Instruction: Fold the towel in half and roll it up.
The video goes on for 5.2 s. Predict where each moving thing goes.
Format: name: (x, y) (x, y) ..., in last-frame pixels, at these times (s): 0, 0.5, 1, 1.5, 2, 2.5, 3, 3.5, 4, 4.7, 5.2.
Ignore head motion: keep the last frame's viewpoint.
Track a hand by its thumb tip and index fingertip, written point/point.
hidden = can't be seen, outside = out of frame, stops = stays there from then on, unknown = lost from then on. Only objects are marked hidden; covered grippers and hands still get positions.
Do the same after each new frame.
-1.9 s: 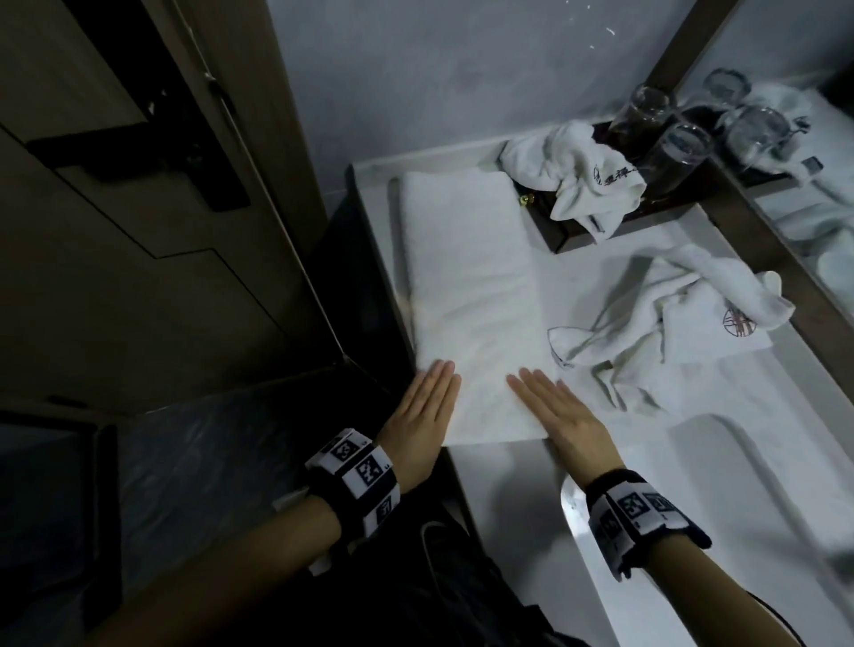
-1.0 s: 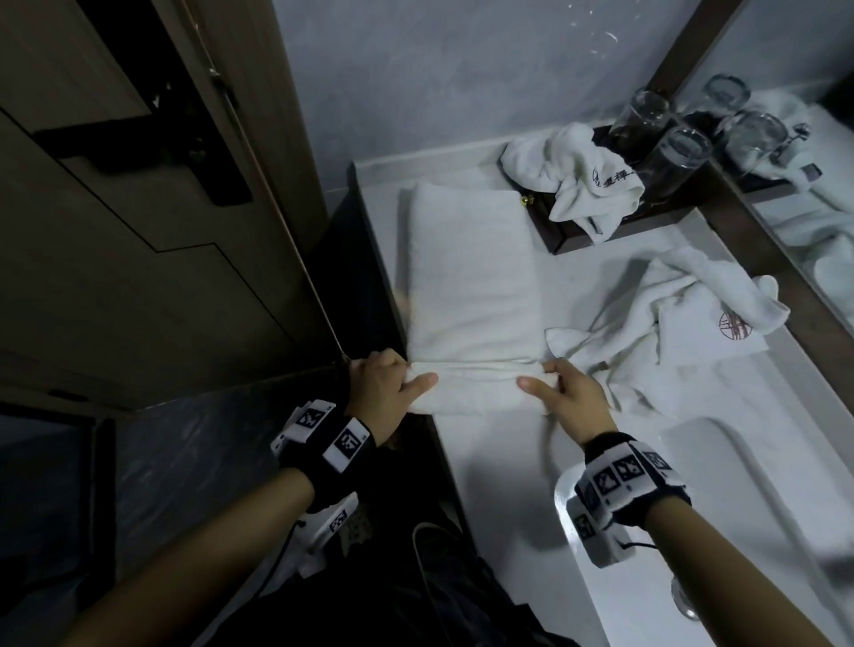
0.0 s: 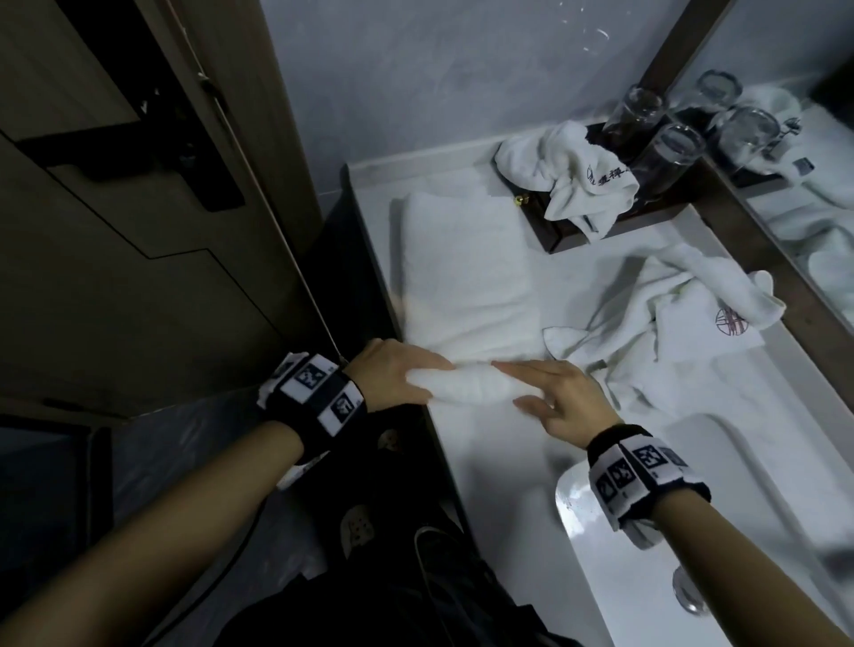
white towel with red lettering: (470, 307) (468, 309) (466, 308) (465, 347) (456, 324) (454, 317) (457, 283) (454, 228) (474, 209) (452, 181) (447, 159)
left hand: (430, 388)/(450, 356) (416, 344)/(435, 337) (424, 362)/(435, 351) (421, 406)/(435, 368) (408, 333)/(422, 328) (404, 359)/(414, 336) (417, 302)/(423, 263) (448, 251)/(427, 243) (479, 210)/(480, 230) (442, 168)/(453, 187) (418, 174)/(415, 171)
right hand: (513, 396)/(496, 360) (511, 341)/(534, 330) (495, 382)/(505, 338) (506, 406)/(503, 359) (501, 310)/(518, 316) (482, 372)/(503, 329) (477, 300)/(493, 275) (466, 238)/(501, 265) (477, 222)/(466, 232) (475, 151)/(459, 174) (467, 139)/(486, 168)

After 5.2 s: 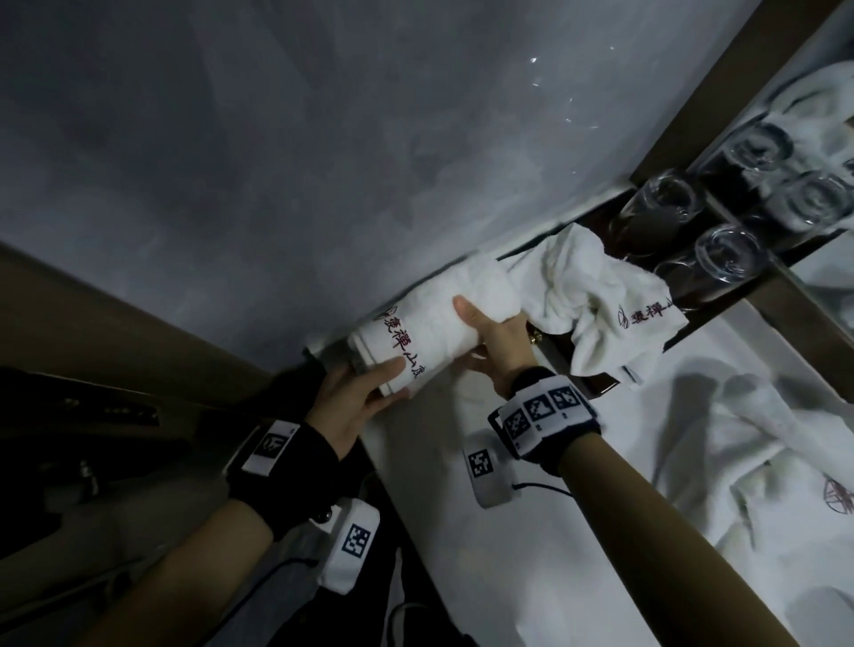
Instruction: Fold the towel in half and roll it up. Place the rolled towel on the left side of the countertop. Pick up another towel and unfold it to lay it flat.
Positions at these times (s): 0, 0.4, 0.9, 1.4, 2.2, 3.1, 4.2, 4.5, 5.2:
white towel with red lettering: (434, 324) (436, 320) (445, 324) (450, 319) (459, 349) stops
white towel with round red logo: (761, 474) (761, 474) (761, 474) (761, 474) (744, 480) (519, 519) (511, 574) (510, 552) (533, 528)
small crumpled white towel: (594, 296) (594, 296) (603, 273) (604, 283) (616, 314) stops
left hand: (402, 365)/(396, 342) (413, 372)/(384, 347) (409, 374)/(375, 336) (418, 359)/(381, 331) (641, 573)/(632, 521) (368, 539)/(390, 514) (426, 604)/(443, 596) (479, 635)/(440, 588) (488, 594)/(488, 568)
right hand: (454, 298)/(481, 303) (482, 311)/(507, 317) (566, 275)/(581, 275) (599, 315)/(599, 283) (711, 502)/(756, 468) (661, 547)/(660, 527) outside (594, 636)/(599, 573) (649, 632)/(618, 619)

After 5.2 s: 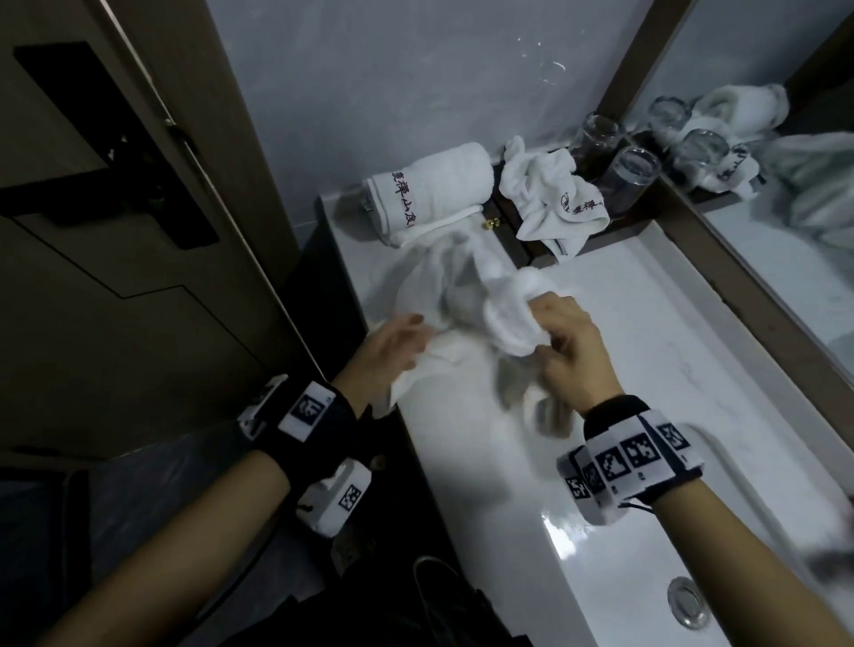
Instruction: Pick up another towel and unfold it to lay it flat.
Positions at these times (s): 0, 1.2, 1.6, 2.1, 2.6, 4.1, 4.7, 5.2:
white towel with round red logo: (467, 313) (447, 371) (434, 359) (446, 360) (438, 293) (463, 280) (473, 295) (448, 325)
left hand: (426, 323)/(429, 318) (391, 282)/(420, 290) (401, 325)/(421, 238) (384, 298)/(420, 264) (341, 147)/(336, 158) (466, 346)/(443, 344) (344, 325)/(355, 328) (339, 489)/(354, 440)
right hand: (534, 355)/(512, 333) (459, 312)/(450, 272) (494, 252)/(483, 282) (546, 275)/(547, 264) (597, 195)/(589, 184) (481, 355)/(517, 318) (579, 316)/(622, 315) (540, 455)/(553, 435)

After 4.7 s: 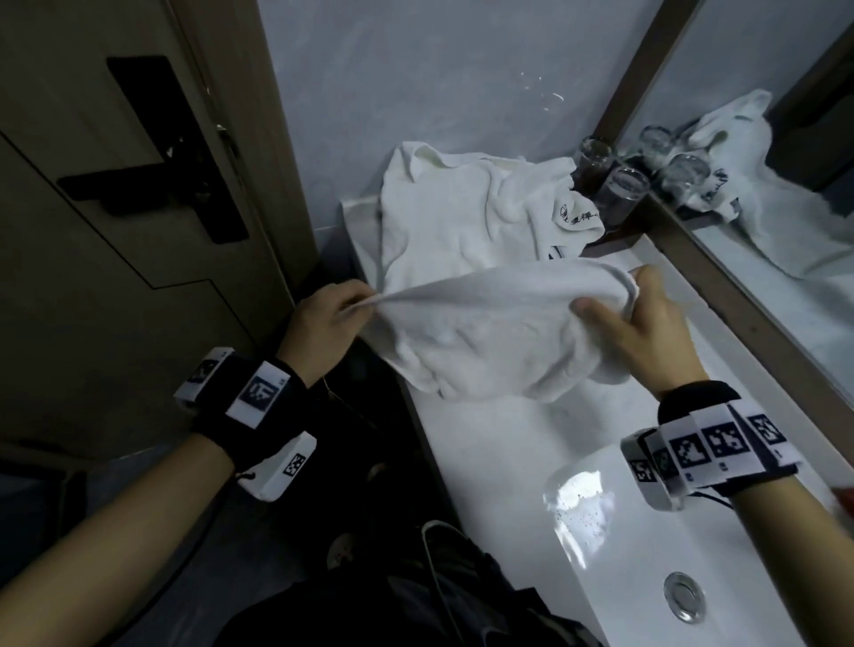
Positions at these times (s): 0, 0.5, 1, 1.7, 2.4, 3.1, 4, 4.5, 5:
white towel with round red logo: (487, 273) (465, 300) (466, 319) (469, 251) (464, 253) (455, 247) (462, 307) (472, 273) (465, 320)
left hand: (368, 305)/(378, 308) (360, 451)/(373, 410) (373, 423)/(366, 408) (397, 168)/(395, 162) (412, 178)/(409, 165) (358, 199)/(372, 206) (409, 265)/(410, 234) (431, 283)/(430, 243) (416, 341)/(421, 341)
right hand: (578, 298)/(616, 299) (542, 433)/(554, 416) (533, 448)/(536, 425) (576, 206)/(583, 207) (524, 180)/(528, 177) (542, 188)/(556, 178) (514, 303)/(520, 291) (509, 273)/(520, 257) (540, 378)/(538, 385)

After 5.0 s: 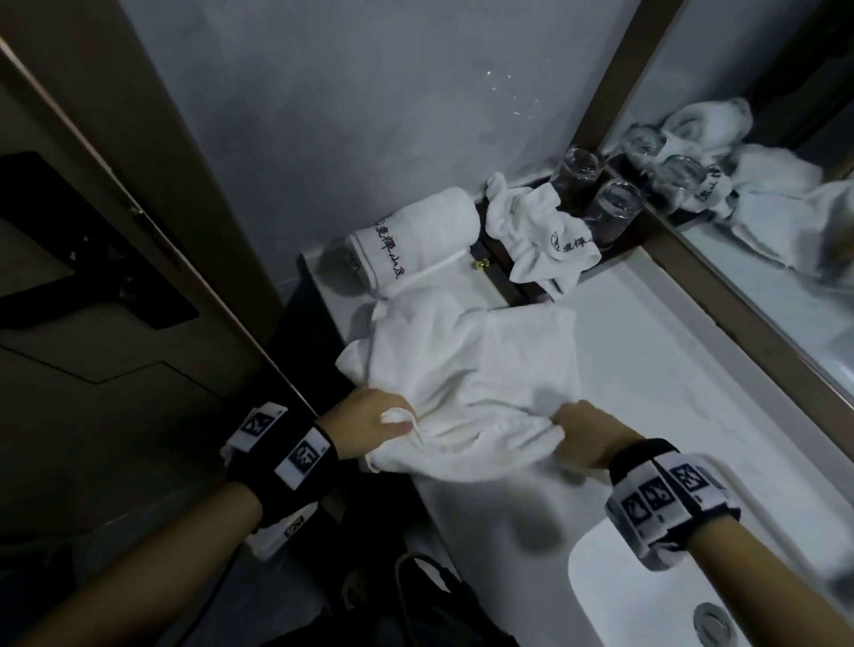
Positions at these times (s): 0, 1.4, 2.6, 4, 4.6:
white towel with round red logo: (460, 384) (459, 386) (466, 345) (470, 344) (471, 386)
left hand: (410, 422)/(414, 417) (432, 321)/(445, 311) (395, 227)/(390, 216) (395, 424)/(423, 381) (430, 498)/(403, 467)
right hand: (551, 442)/(549, 446) (499, 335)/(497, 325) (578, 246)/(580, 252) (501, 426)/(506, 389) (558, 487)/(523, 454)

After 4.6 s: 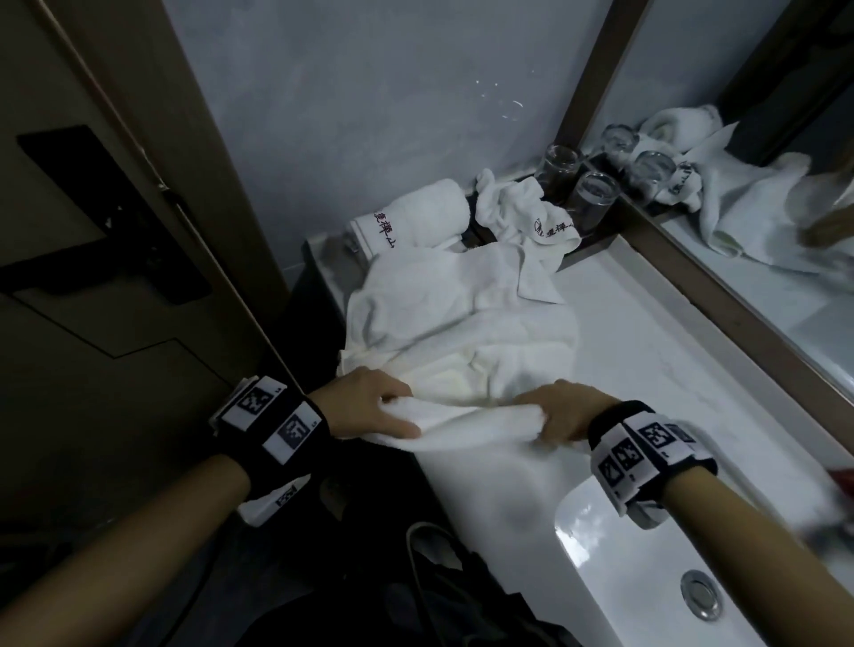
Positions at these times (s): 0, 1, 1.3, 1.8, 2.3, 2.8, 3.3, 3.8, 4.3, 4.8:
white towel with round red logo: (460, 347) (476, 389) (466, 373) (467, 361) (477, 366) (483, 357) (499, 371) (487, 373) (465, 363) (468, 370)
left hand: (423, 436)/(398, 420) (423, 323)/(421, 319) (421, 271)/(422, 270) (467, 252)/(493, 238) (533, 265)/(540, 266) (529, 277)/(533, 288) (439, 319)/(434, 312) (401, 285)/(406, 272) (409, 291)/(423, 278) (415, 305)/(420, 287)
right hand: (542, 440)/(511, 414) (521, 365)/(521, 342) (486, 365)/(505, 369) (507, 285)/(518, 265) (539, 298)/(532, 290) (538, 282)/(547, 273) (607, 253)/(612, 243) (601, 288)/(611, 276) (429, 287)/(433, 278) (432, 303)/(440, 295)

